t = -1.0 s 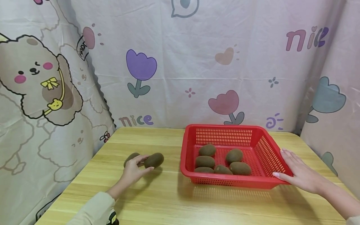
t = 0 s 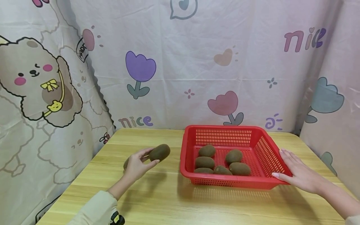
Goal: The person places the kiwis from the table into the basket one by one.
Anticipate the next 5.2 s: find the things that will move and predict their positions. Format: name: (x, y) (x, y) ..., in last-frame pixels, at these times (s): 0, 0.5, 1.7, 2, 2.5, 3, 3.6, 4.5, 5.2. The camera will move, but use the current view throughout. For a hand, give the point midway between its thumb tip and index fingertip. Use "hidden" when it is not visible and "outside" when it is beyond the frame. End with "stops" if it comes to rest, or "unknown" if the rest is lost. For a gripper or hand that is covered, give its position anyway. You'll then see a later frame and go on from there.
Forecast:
brown kiwi: (160, 153) (164, 154) (176, 149) (185, 148) (196, 150) (208, 149) (226, 153) (255, 167) (258, 168)
left hand: (153, 156) (156, 157) (170, 152) (179, 151) (191, 151) (204, 151) (222, 155) (254, 169) (253, 165)

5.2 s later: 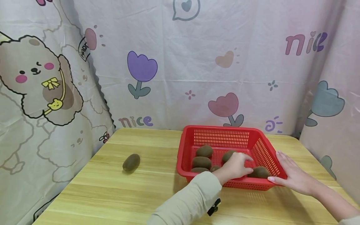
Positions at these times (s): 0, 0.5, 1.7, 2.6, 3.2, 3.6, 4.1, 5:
left hand: (252, 167) (239, 158) (206, 148) (178, 146) (159, 149) (147, 152) (132, 154) (124, 165)

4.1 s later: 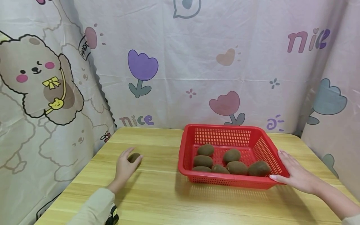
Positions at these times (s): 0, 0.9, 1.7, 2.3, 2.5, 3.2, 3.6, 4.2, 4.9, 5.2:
brown kiwi: (133, 161) (133, 161) (135, 161) (139, 159) (141, 157) (149, 153) (152, 151) (157, 148) (173, 140) (182, 140)
left hand: (133, 153) (126, 164) (128, 165) (133, 162) (135, 160) (142, 156) (145, 154) (150, 151) (167, 142) (177, 141)

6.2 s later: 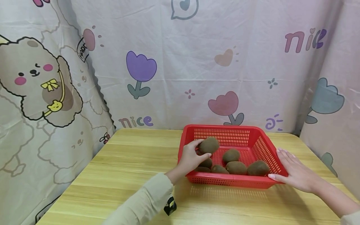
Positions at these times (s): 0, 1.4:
brown kiwi: (209, 146) (219, 158)
left hand: (206, 148) (214, 156)

